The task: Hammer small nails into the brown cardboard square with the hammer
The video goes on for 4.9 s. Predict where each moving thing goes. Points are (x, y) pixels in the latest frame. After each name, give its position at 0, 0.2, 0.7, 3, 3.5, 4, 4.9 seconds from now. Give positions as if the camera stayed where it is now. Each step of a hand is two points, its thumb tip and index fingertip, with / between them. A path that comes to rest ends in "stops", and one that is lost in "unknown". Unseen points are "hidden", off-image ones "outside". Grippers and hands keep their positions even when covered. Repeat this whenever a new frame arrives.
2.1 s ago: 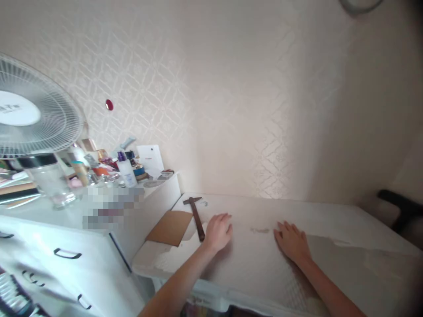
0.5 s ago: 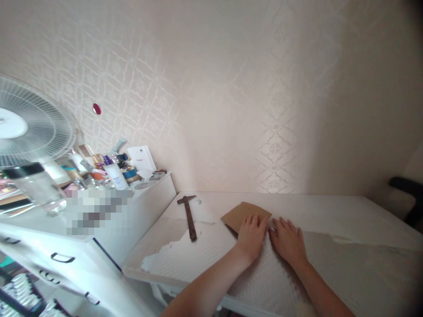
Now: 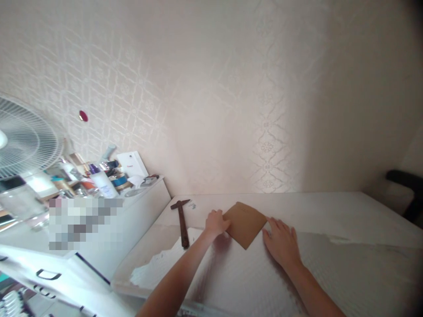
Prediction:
brown cardboard square: (245, 224) (251, 223) (258, 220) stops
left hand: (229, 221)/(222, 215) (237, 227)/(227, 217) (237, 224)/(233, 218) (189, 212)/(190, 211) (191, 211)/(193, 209) (193, 212)/(193, 210) (236, 217)/(236, 215)

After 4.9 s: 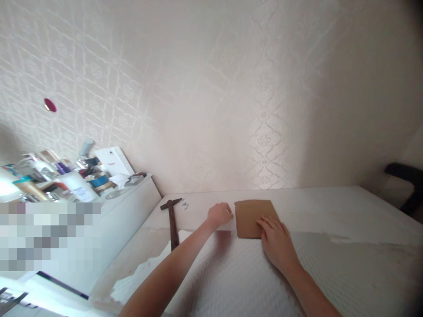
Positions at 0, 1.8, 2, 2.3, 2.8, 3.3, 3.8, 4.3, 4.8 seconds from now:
brown cardboard square: (256, 218) (256, 218) (256, 218) (256, 218) (256, 218) (256, 218) (255, 223) (255, 229) (257, 231)
hammer with dark wooden handle: (173, 227) (266, 229) (282, 229) (306, 233) (311, 229) (316, 227) (318, 231) stops
left hand: (231, 217)/(231, 214) (268, 248)/(266, 243) (287, 250)/(283, 243) (254, 231)/(254, 226) (229, 216)/(230, 213) (230, 213)/(232, 213) (234, 208)/(237, 206) (237, 212)/(238, 213) (237, 213)/(238, 213)
right hand: (266, 231)/(257, 222) (258, 225)/(258, 229) (273, 221)/(272, 228) (297, 220)/(293, 227) unknown

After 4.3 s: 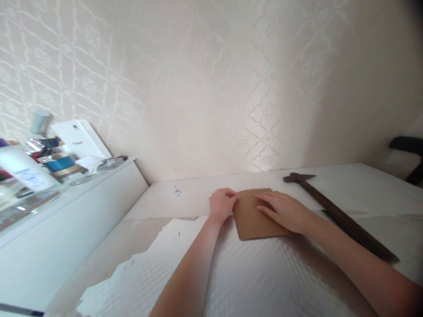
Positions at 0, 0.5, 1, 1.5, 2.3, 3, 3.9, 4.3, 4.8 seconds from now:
hammer with dark wooden handle: (332, 210) (330, 208) (340, 201) (293, 196) (288, 196) stops
left hand: (237, 196)/(238, 197) (237, 197)/(238, 198) (233, 190)/(238, 198) stops
right hand: (259, 206)/(254, 200) (298, 191)/(303, 186) (311, 185)/(313, 183) (276, 191)/(263, 182) (273, 194)/(257, 187) stops

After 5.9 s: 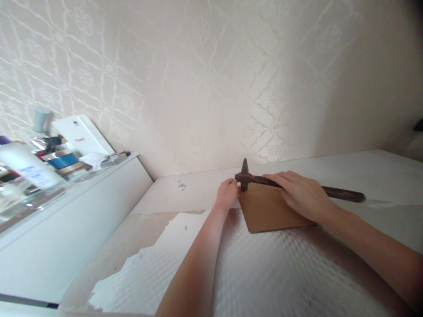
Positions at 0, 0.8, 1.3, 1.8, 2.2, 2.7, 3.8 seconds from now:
hammer with dark wooden handle: (299, 187) (300, 186) (300, 187) (301, 186) (301, 186) (300, 186) (309, 183)
right hand: (281, 185)/(265, 177) (281, 184)/(266, 175) (282, 184)/(265, 176) (282, 184)/(266, 176) (282, 185)/(266, 176) (282, 185)/(265, 176) (287, 178)/(278, 165)

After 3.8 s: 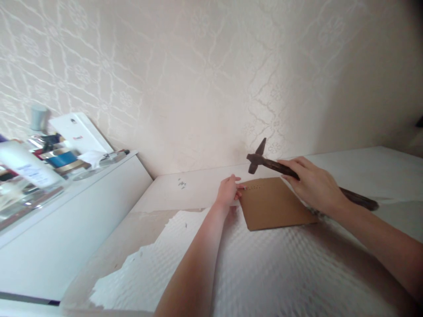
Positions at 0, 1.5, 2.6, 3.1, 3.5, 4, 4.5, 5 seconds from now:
hammer with dark wooden handle: (309, 180) (327, 192) (327, 192) (327, 192) (327, 192) (327, 192) (332, 192) (326, 180)
small metal nail: hidden hidden (227, 164) (251, 185) (250, 188) (249, 187) (247, 186) (243, 187)
left hand: (234, 175)/(242, 179) (190, 172)/(192, 169) (225, 166)/(227, 163) (248, 186)/(250, 184) (249, 189)/(250, 188) (248, 188)/(249, 187) (245, 184)/(247, 190) (238, 172)/(244, 180)
right hand: (288, 175)/(278, 163) (260, 197)/(256, 187) (260, 196)/(255, 187) (262, 197)/(256, 189) (263, 197)/(257, 189) (262, 198)/(257, 189) (302, 174)/(307, 172) (297, 169)/(294, 160)

